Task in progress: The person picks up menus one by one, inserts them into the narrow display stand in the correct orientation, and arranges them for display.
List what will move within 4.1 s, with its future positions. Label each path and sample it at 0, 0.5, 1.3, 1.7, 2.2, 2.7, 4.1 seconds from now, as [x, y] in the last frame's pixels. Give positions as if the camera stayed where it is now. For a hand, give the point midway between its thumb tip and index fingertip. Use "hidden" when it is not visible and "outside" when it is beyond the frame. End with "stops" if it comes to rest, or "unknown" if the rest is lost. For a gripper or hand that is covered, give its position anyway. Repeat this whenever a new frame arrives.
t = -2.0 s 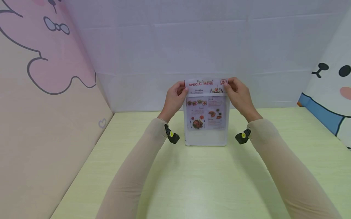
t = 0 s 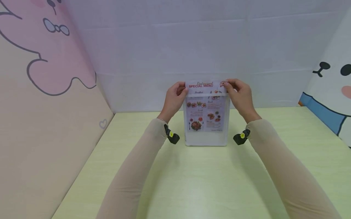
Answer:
printed special menu sheet: [206, 107] [206, 107] [206, 108] [205, 109] [205, 110] [206, 112] [205, 115]
right hand: [223, 83] [223, 82] [223, 82] [223, 83] [224, 83] [226, 85] [224, 90]

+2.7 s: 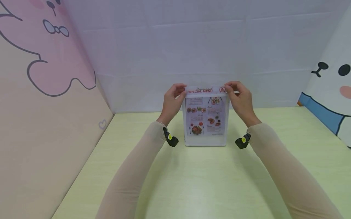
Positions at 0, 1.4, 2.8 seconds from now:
printed special menu sheet: [206, 112] [205, 116] [206, 119]
left hand: [186, 89] [186, 93] [187, 96]
right hand: [225, 85] [224, 91] [224, 93]

